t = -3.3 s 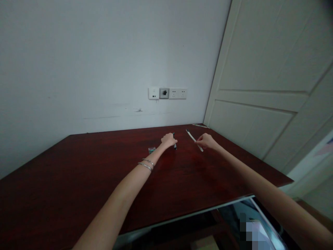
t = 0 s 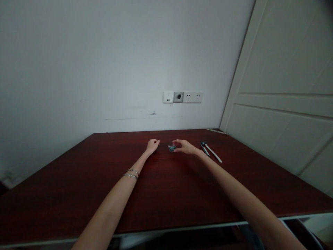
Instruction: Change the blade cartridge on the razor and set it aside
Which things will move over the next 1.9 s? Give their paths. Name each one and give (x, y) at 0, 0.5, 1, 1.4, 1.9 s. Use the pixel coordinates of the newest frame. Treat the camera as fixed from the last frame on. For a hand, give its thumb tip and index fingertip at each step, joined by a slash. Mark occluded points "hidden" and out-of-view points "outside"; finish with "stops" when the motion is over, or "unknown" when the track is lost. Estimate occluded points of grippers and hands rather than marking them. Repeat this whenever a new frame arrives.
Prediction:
small blade cartridge: (172, 148) (212, 143) (215, 148) stops
right hand: (175, 151)/(172, 143) (215, 145)/(212, 138) (218, 150)/(215, 142) (220, 151)/(214, 142) (213, 154)/(219, 157)

